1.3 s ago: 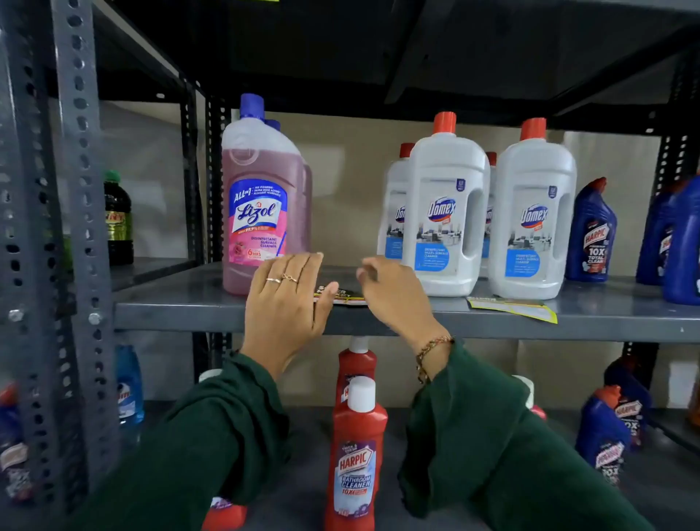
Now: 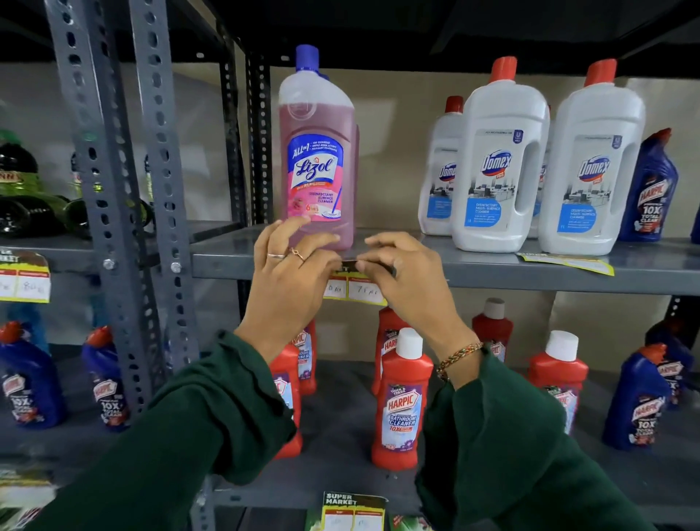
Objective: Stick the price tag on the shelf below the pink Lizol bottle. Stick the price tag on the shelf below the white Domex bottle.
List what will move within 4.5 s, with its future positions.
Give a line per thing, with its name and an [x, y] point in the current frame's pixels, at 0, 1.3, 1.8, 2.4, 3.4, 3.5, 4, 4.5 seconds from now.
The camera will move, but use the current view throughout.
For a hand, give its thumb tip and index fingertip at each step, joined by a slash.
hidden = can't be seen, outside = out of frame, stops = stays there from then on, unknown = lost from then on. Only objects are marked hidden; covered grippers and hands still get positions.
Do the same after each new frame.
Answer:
yellow price tag marked 150/75: [352, 285] [332, 290] stops
yellow price tag marked 200/160: [567, 263] [567, 263] [567, 263] [567, 263] [550, 258] [544, 259] [603, 260] [603, 299]
left hand: [330, 256]/[331, 259] [318, 262]/[316, 265] [322, 256]/[321, 248] [311, 253]/[321, 247] [499, 255]/[483, 244] [526, 263]/[505, 263] [532, 265]/[520, 247] [573, 288]/[565, 286]
right hand: [364, 263]/[361, 258] [354, 261]/[360, 270] [349, 257]/[355, 245] [354, 255]/[348, 255] [567, 243]/[551, 241] [572, 258]/[555, 255] [595, 249]/[604, 240] [600, 283]/[589, 281]

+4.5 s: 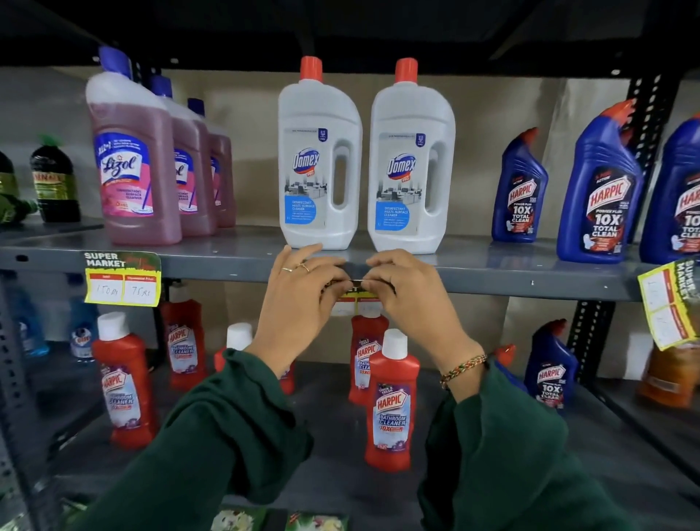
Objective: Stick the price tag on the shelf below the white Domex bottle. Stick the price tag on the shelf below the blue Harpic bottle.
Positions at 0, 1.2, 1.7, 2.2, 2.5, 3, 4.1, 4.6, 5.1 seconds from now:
yellow price tag marked 120/100: [669, 303] [669, 303] [669, 303] [669, 303] [669, 303] [655, 277] [659, 315] [663, 326] [667, 308]
left hand: [343, 284]/[344, 282] [348, 261]/[344, 263] [350, 256]/[349, 263] [327, 260]/[345, 254] [346, 261]/[359, 258] [588, 278]/[567, 271] [655, 296]/[637, 293] [665, 298]/[642, 293] [667, 277]/[645, 274]
right hand: [368, 279]/[366, 278] [369, 261]/[387, 254] [372, 263]/[389, 269] [390, 259]/[390, 264] [409, 250]/[400, 243] [663, 294]/[670, 256] [695, 297]/[689, 293] [683, 297]/[685, 300] [681, 278]/[691, 272]

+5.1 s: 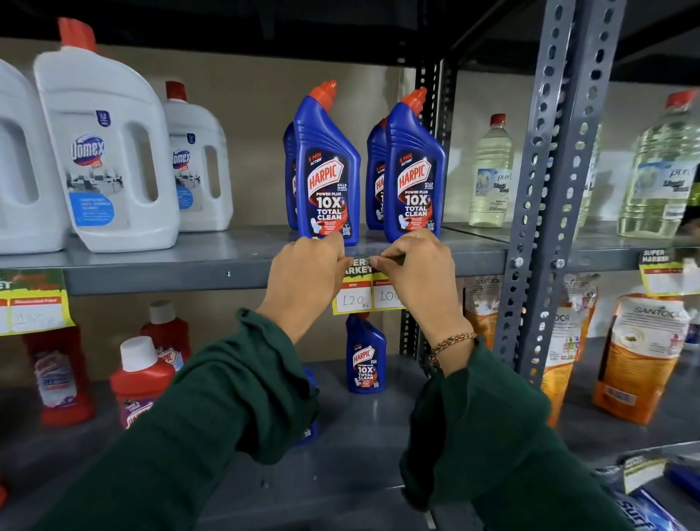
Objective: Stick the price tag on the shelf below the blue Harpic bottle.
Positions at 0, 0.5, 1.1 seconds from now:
left hand: [354, 257]/[337, 255] [361, 253]/[352, 249] [334, 253]/[338, 241]
right hand: [374, 256]/[387, 250] [369, 257]/[388, 247] [403, 252]/[393, 244]

